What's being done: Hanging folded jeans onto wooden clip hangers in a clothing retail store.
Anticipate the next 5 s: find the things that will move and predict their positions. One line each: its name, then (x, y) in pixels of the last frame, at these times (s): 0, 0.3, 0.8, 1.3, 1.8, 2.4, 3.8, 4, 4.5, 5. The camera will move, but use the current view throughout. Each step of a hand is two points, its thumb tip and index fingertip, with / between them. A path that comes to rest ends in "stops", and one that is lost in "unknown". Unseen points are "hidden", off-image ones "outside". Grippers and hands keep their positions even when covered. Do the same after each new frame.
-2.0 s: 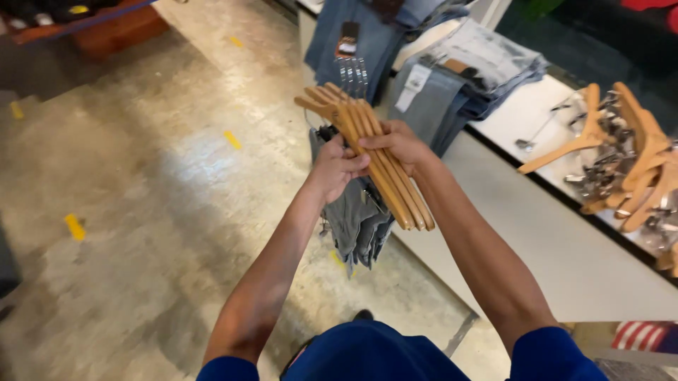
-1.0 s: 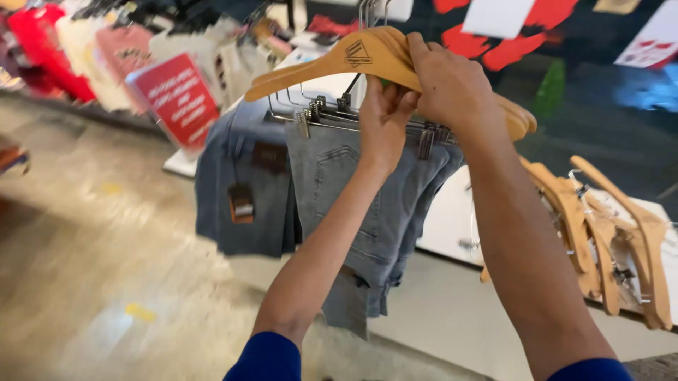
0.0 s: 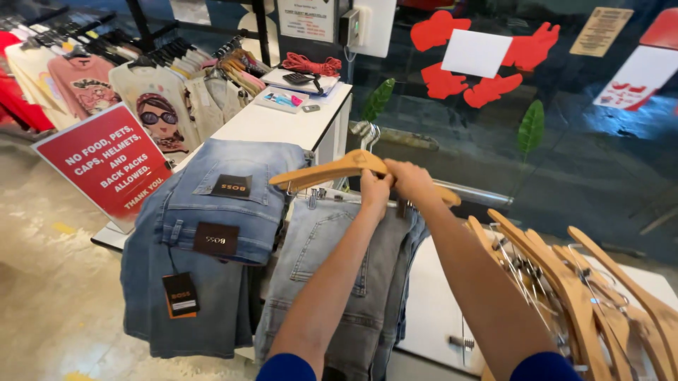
wooden clip hanger: (362, 165) (363, 178) (362, 196) (363, 195) (365, 195) (368, 191) (550, 244) (581, 291) (557, 284) (557, 284)
wooden clip hanger: hidden hidden hidden hidden hidden (378, 193) (378, 193) (378, 193) (378, 193) (358, 189)
left hand: (392, 172)/(384, 164) (395, 186)/(389, 183) (365, 200)/(362, 196) (335, 199)/(326, 197) (327, 200)/(325, 190) (334, 185)/(330, 178) (485, 233)/(488, 233) (515, 272)/(517, 275) (485, 236)/(491, 236) (338, 194)/(326, 190)
right hand: (390, 177)/(384, 166) (389, 196)/(389, 187) (387, 204)/(394, 208) (390, 207)/(404, 222) (400, 208)/(403, 211) (406, 198)/(407, 197) (560, 296)/(578, 281) (605, 350)/(612, 335) (491, 245)/(490, 237) (402, 215)/(402, 214)

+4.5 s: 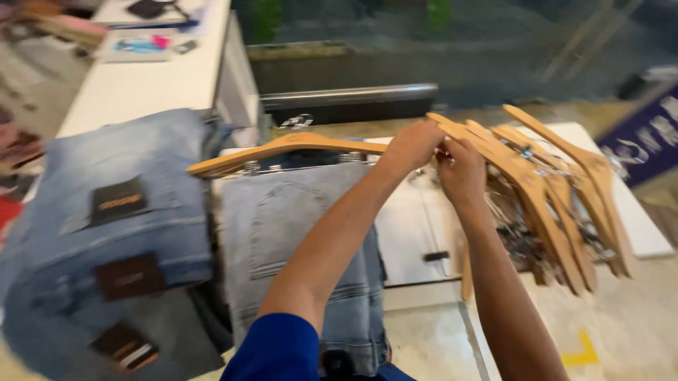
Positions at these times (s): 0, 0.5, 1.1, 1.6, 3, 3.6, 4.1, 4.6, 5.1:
wooden clip hanger: (300, 143) (282, 143) (293, 143) (290, 142) (321, 82) (537, 139) (506, 162) stops
left hand: (433, 145)/(439, 143) (260, 155)/(244, 154) (262, 156)/(256, 159) (255, 152)/(247, 155) (283, 119)/(286, 119) (474, 145)/(477, 141) (475, 148)/(482, 141) (266, 140)/(265, 137) (257, 159)/(251, 158)
right hand: (444, 155)/(441, 148) (342, 152)/(342, 151) (348, 151)/(349, 141) (343, 141)/(351, 133) (371, 117)/(376, 103) (558, 198)/(578, 191) (502, 156)/(503, 149) (337, 150)/(336, 147) (333, 155)/(329, 148)

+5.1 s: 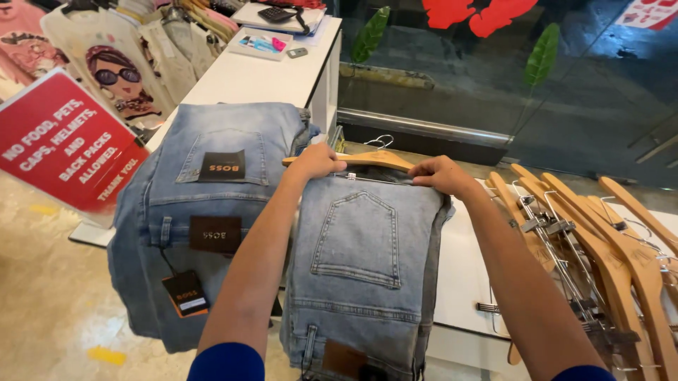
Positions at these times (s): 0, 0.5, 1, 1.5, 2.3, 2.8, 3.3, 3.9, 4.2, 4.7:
wooden clip hanger: (375, 160) (370, 156) (363, 159) (381, 123) (632, 221) (613, 244) stops
left hand: (343, 168)/(336, 165) (342, 154)/(333, 158) (332, 164)/(332, 161) (339, 152)/(338, 150) (561, 199)/(564, 199) (556, 210)/(565, 200) (372, 147)/(370, 147) (353, 178)/(342, 182) (355, 172)/(348, 173) (344, 164)/(342, 165)
right hand: (414, 181)/(411, 174) (411, 159)/(418, 154) (404, 183)/(406, 173) (422, 153)/(420, 147) (658, 293)/(653, 276) (620, 237)/(617, 231) (418, 171)/(416, 167) (427, 187)/(422, 182) (429, 180)/(428, 174) (409, 171)/(415, 169)

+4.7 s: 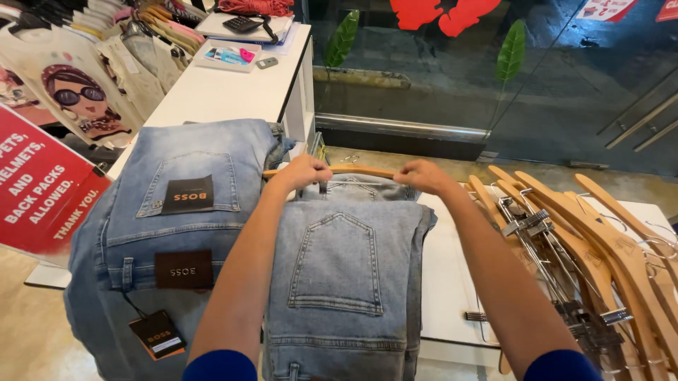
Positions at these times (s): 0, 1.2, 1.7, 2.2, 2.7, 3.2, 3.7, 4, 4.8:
stack of folded grey-blue jeans: (347, 286) (347, 286) (347, 286) (347, 286) (347, 286) (345, 261) (350, 290) (355, 285) (347, 244)
wooden clip hanger: (355, 170) (489, 143) (633, 230) (605, 216) stops
left hand: (329, 177)/(327, 177) (440, 162)/(439, 163) (568, 210)/(571, 210) (516, 192)/(531, 182) (339, 157)/(342, 154) (341, 196)/(318, 181) (296, 238)/(286, 229) (298, 247)/(302, 240) (329, 192)/(301, 170)
right hand: (396, 179)/(401, 177) (495, 198)/(523, 190) (622, 274)/(639, 282) (538, 205)/(544, 192) (386, 170)/(387, 160) (396, 184)/(402, 170) (412, 250)/(417, 234) (413, 258)/(418, 234) (352, 196)/(363, 165)

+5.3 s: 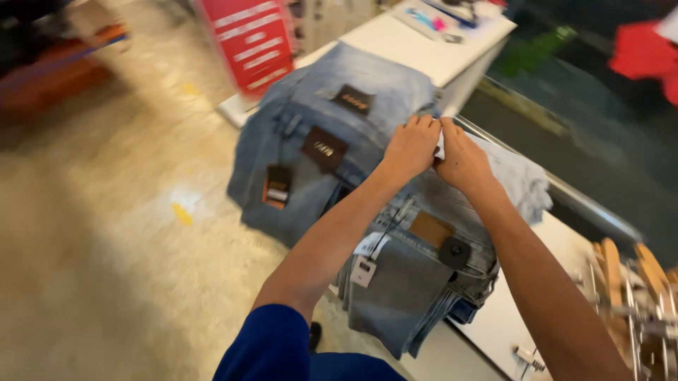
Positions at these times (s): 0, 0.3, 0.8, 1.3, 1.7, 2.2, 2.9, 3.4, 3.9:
left hand: (433, 151)/(435, 129) (378, 156)/(377, 137) (260, 255)/(240, 240) outside outside outside unknown
right hand: (433, 160)/(442, 123) (387, 166)/(382, 123) (252, 261)/(225, 234) outside outside outside unknown

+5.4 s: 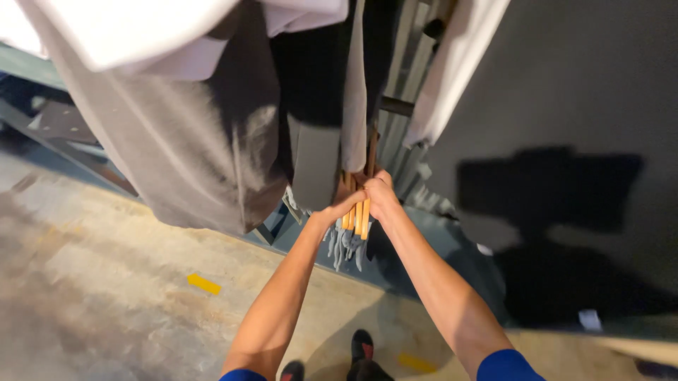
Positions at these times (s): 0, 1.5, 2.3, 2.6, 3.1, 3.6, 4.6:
bunch of wooden hangers with grey jeans: (356, 206) (603, 350) outside outside outside hidden hidden
left hand: (366, 194)/(360, 176) (677, 322)/(655, 332) outside outside unknown
right hand: (356, 172)/(353, 168) outside outside outside unknown

